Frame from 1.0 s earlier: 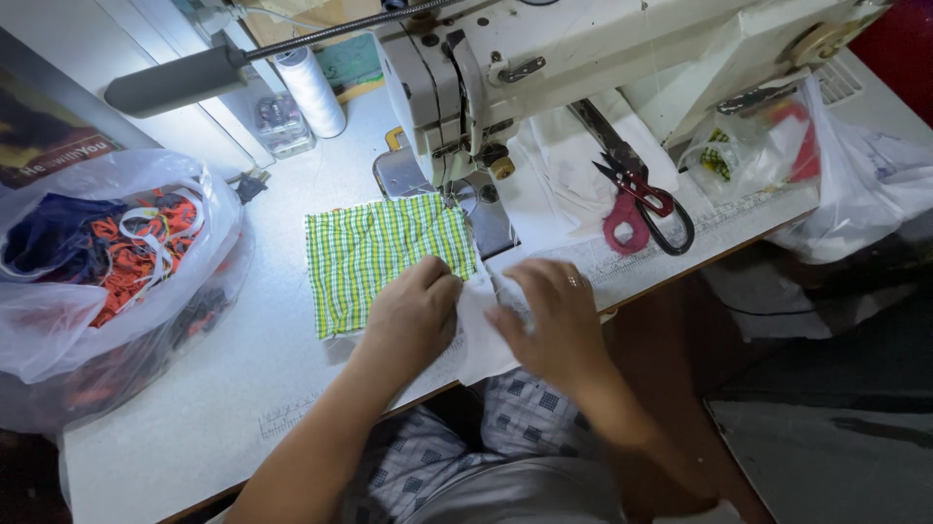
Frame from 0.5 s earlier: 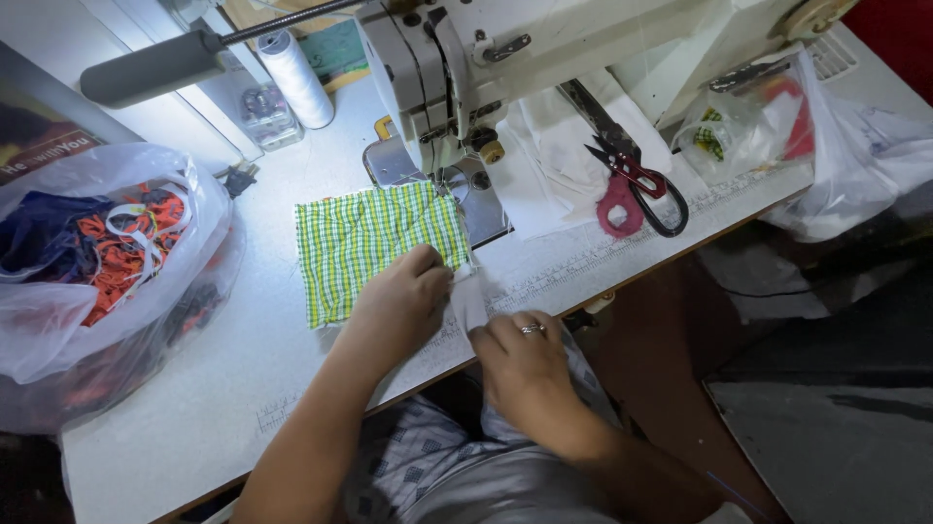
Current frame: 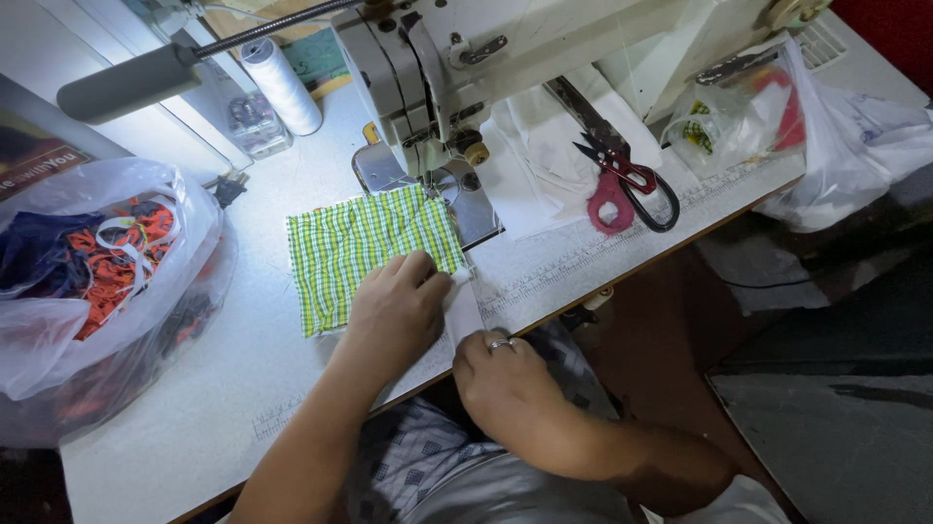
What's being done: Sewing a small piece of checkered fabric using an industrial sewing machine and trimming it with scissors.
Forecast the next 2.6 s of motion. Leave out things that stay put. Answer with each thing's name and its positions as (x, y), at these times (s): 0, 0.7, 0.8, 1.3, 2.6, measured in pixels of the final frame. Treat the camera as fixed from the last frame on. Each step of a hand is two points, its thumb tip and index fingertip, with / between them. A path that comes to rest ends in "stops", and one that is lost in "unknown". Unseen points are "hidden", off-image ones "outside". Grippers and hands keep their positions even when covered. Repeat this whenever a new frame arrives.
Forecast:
white fabric strip: (464, 316) (464, 317) (465, 317) (474, 328) (473, 341)
left hand: (437, 293)/(438, 290) (446, 290)/(440, 296) (444, 290)/(439, 297) (464, 315)/(450, 306) (457, 318)/(447, 296)
right hand: (473, 375)/(469, 366) (462, 374)/(462, 360) (465, 374)/(464, 359) (476, 389)/(479, 375) (457, 269)/(439, 242)

